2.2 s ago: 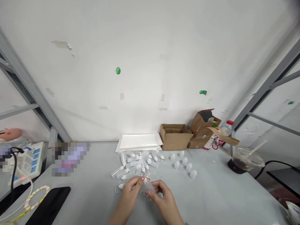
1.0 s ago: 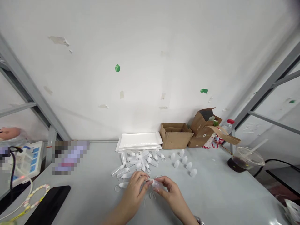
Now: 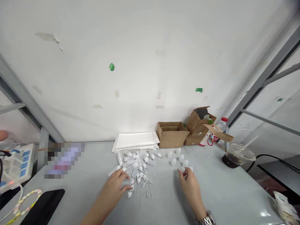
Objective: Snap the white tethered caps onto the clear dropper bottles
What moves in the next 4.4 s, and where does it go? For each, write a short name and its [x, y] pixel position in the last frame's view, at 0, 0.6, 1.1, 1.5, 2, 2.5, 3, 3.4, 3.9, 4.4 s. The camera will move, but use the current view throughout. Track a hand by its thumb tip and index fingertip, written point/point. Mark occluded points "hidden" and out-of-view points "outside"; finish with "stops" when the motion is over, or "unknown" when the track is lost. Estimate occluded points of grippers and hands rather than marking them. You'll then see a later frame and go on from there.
clear dropper bottle: [126, 183] [125, 179] [138, 181] [144, 181] [152, 176] [143, 185] [145, 186] [144, 186] [146, 185] [153, 180]
white dropper cap: hidden hidden hidden [140, 181] [147, 176] [138, 185] stops
left hand: [129, 183]/[129, 181] [125, 179]/[125, 180] [136, 184]/[137, 179] [135, 178]/[136, 190] [133, 179]/[134, 189] [138, 186]/[141, 187] [138, 182]/[141, 192] [137, 181]/[137, 198] [139, 181]/[139, 194] [138, 177]/[142, 189]
right hand: [179, 169]/[181, 169] [164, 179]/[164, 175] [144, 174]/[143, 179] [149, 177]/[146, 181] [155, 172]/[154, 179] [148, 180]/[146, 187] [148, 188]/[146, 184] [147, 186]/[146, 184] [151, 186]/[147, 183] [159, 182]/[155, 179]

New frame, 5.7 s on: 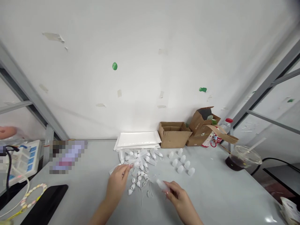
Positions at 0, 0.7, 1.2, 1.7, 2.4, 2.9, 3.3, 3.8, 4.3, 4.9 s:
clear dropper bottle: [162, 185] [186, 177] stops
clear dropper bottle: [115, 171] [118, 170] [130, 173] [143, 181] [150, 178] [145, 184] [144, 185] [148, 183] [151, 188] [162, 187]
white dropper cap: hidden hidden hidden [138, 181] [146, 173] [141, 180] [140, 179] [140, 173] hidden hidden
left hand: [131, 166]/[134, 169] [123, 176]/[124, 173] [128, 174]/[127, 174] [136, 179]/[135, 191] [137, 178]/[139, 170] [139, 176]/[143, 174] [142, 177]/[144, 175] [142, 174]/[143, 171] [148, 179]/[149, 179] [134, 164]/[136, 166]
right hand: [163, 189]/[160, 186] [183, 177]/[186, 181] [163, 181]/[163, 175] [149, 174]/[148, 182] [154, 171]/[152, 188] [144, 185]/[145, 186] [141, 187]/[140, 178] [150, 185]/[150, 182] [153, 191]/[149, 184] [162, 187]/[163, 187]

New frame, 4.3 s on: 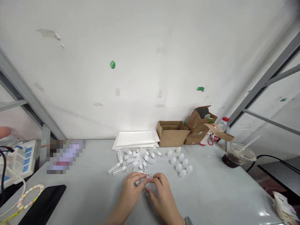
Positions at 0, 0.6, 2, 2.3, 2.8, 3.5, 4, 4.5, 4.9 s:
clear dropper bottle: [150, 186] [160, 184] [190, 178] stops
clear dropper bottle: [113, 169] hidden [113, 169] [114, 170] [119, 167] [135, 180] [138, 183] [137, 179] [139, 183]
clear dropper bottle: [119, 171] [119, 171] [119, 171] [119, 171] [118, 180] hidden hidden hidden hidden
white dropper cap: [118, 165] hidden hidden hidden [123, 164] [141, 178] [144, 180] [143, 177] [146, 181]
white dropper cap: [124, 168] [124, 168] [124, 168] [124, 168] [121, 175] stops
left hand: [147, 177]/[148, 177] [133, 163]/[134, 165] [115, 172]/[118, 166] [114, 172]/[115, 166] [117, 169]/[120, 162] [132, 182]/[138, 176] [136, 185]/[141, 179] [135, 183]/[138, 174] [139, 186]/[141, 181]
right hand: [151, 188]/[148, 182] [160, 185]/[161, 185] [154, 180]/[157, 171] [151, 183]/[152, 174] [144, 184]/[142, 182] [147, 172]/[148, 185] [149, 172]/[151, 183] [152, 169]/[151, 178] [146, 176]/[147, 186]

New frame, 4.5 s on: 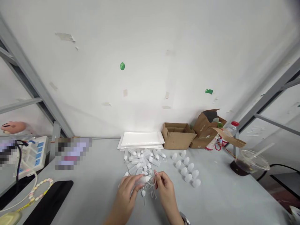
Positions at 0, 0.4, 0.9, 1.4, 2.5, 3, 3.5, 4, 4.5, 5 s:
clear dropper bottle: [142, 181] [144, 184] [144, 185] [137, 180] [136, 182] [145, 183] [198, 174] [203, 178] stops
clear dropper bottle: hidden hidden hidden [124, 179] [124, 179] [124, 179] [124, 178] [123, 176] [120, 169] [139, 183]
white dropper cap: [148, 179] [151, 183] [151, 183] [163, 174] [160, 178] [159, 178] [159, 178] [159, 178] [159, 178] hidden
white dropper cap: [127, 174] [127, 174] [127, 174] [127, 174] [127, 174] [127, 174] [127, 174] [126, 173] [123, 165] [145, 181]
left hand: [140, 184]/[143, 176] [144, 187]/[147, 182] [145, 186]/[145, 185] [139, 176]/[138, 188] [140, 181]/[138, 192] [146, 185]/[145, 178] [126, 176]/[123, 176] [122, 176]/[121, 178] [118, 171]/[120, 166] [140, 186]/[143, 180]
right hand: [157, 171]/[156, 180] [151, 178]/[152, 189] [150, 180]/[150, 186] [161, 174]/[160, 176] [165, 167]/[162, 171] [152, 181]/[149, 178] [202, 175]/[202, 175] [203, 172]/[201, 174] [184, 171]/[182, 164] [149, 175]/[149, 185]

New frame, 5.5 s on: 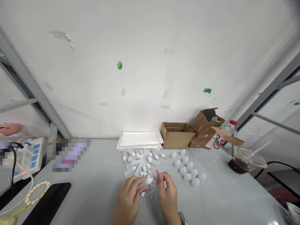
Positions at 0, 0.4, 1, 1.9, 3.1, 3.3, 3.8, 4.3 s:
clear dropper bottle: [144, 183] [141, 183] [145, 185] [144, 190] [135, 182] [139, 186] [143, 189] [140, 188]
left hand: [142, 185]/[145, 178] [140, 185]/[144, 176] [142, 185]/[146, 182] [145, 185]/[142, 196] [137, 178]/[136, 186] [142, 181]/[141, 188] [144, 188]/[139, 198] [140, 191]/[139, 190]
right hand: [161, 172]/[159, 183] [156, 172]/[154, 168] [151, 179]/[151, 186] [149, 180]/[148, 187] [151, 175]/[150, 168] [145, 181]/[146, 186] [151, 177]/[151, 188] [156, 171]/[153, 172]

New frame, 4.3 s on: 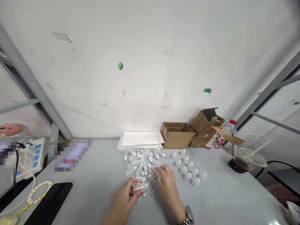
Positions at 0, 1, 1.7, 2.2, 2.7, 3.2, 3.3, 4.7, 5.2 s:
clear dropper bottle: [141, 187] [208, 186] stops
clear dropper bottle: hidden [133, 182] [129, 179] [142, 186] [140, 184] [142, 184] [144, 186] [134, 188] [140, 186]
white dropper cap: hidden [137, 179] [134, 175] [148, 183] [146, 181] [148, 181] [149, 183] [151, 177] hidden
left hand: [142, 190]/[140, 190] [131, 185]/[131, 186] [128, 181]/[129, 178] [140, 190]/[142, 187] [139, 188]/[141, 183] [139, 188]/[144, 182] [139, 188]/[145, 183] [135, 183]/[134, 193] [142, 185]/[142, 186]
right hand: [157, 170]/[154, 172] [211, 182]/[211, 186] [190, 174]/[188, 175] [150, 174]/[152, 185] [157, 171]/[155, 170] [148, 178]/[150, 190] [149, 180]/[149, 189] [152, 176]/[150, 177] [147, 183]/[145, 179]

